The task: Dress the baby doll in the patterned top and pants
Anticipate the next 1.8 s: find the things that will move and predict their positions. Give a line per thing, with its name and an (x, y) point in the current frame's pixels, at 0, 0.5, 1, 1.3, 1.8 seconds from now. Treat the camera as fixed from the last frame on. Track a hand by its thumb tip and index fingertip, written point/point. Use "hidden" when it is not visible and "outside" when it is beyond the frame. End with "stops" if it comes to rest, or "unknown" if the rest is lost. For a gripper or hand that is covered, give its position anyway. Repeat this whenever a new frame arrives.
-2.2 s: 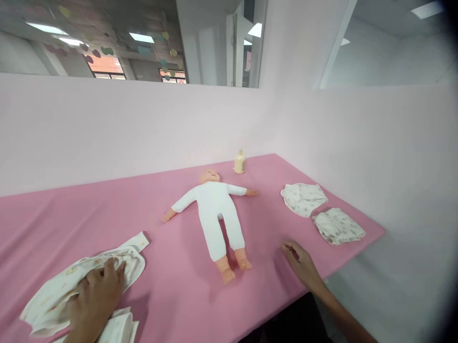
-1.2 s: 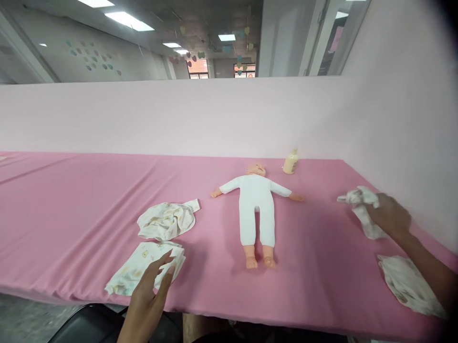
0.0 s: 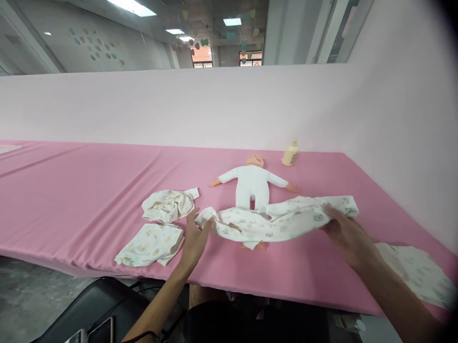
white patterned baby top: (276, 221) (300, 209) (309, 228) (321, 218) (275, 258)
left hand: (214, 217)/(204, 211) (272, 224)/(268, 228) (248, 245)/(251, 214) (243, 213)/(249, 212) (263, 222)/(274, 209)
right hand: (324, 205)/(322, 205) (318, 203)/(317, 207) (376, 208)/(382, 218) (411, 176)/(410, 178) (291, 240)/(289, 227)

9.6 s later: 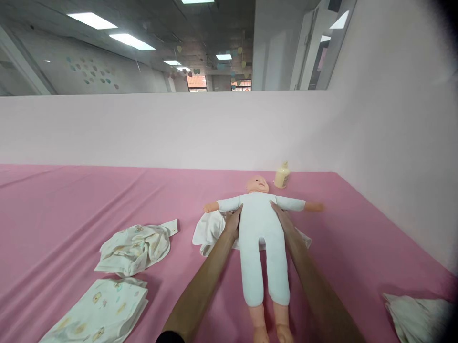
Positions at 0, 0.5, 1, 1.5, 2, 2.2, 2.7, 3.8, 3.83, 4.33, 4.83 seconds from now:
white patterned baby top: (215, 231) (229, 233) (225, 233) (214, 224) (227, 224) (229, 213) (236, 210) (255, 215) (256, 214) (276, 230) (279, 231)
baby doll: (260, 225) (262, 227) (263, 228) (263, 229) (263, 231) (263, 231) (263, 231) (257, 229) (257, 228) (250, 230) (252, 231)
left hand: (244, 204)/(240, 203) (232, 221)/(232, 220) (208, 218)/(203, 223) (211, 197)/(210, 200) (239, 216)/(239, 212) (244, 228)/(241, 221) (241, 237)/(238, 237) (296, 228)/(300, 215) (294, 227)/(299, 215) (281, 214)/(286, 210) (297, 219)/(292, 208)

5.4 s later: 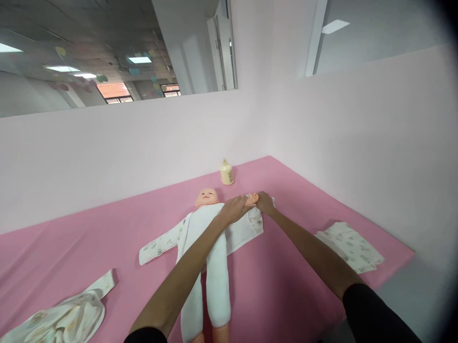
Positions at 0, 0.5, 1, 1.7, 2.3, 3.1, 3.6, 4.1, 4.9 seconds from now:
white patterned baby top: (236, 229) (237, 227) (225, 220) (214, 232) stops
baby doll: (207, 241) (209, 240) (212, 241) (216, 243) stops
right hand: (253, 199)/(255, 202) (253, 201)/(252, 199) (240, 206)/(236, 203) (242, 238)/(251, 239) (226, 234)/(232, 237) unknown

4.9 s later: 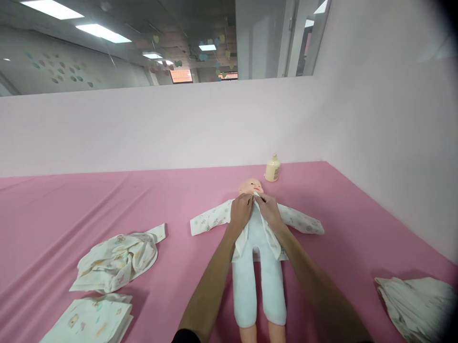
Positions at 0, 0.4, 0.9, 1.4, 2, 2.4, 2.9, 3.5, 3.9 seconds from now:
left hand: (250, 197)/(254, 203) (250, 196)/(251, 206) (250, 198)/(248, 206) (247, 198)/(246, 205) (248, 196)/(251, 202) (249, 200)/(252, 204) (248, 212)/(247, 211) (242, 204)/(244, 208) (244, 205)/(246, 210)
right hand: (256, 195)/(255, 203) (254, 194)/(249, 198) (255, 201)/(246, 196) (255, 203)/(245, 196) (255, 203)/(248, 196) (255, 202)/(249, 194) (262, 213)/(260, 211) (264, 210)/(263, 209) (260, 214)/(258, 213)

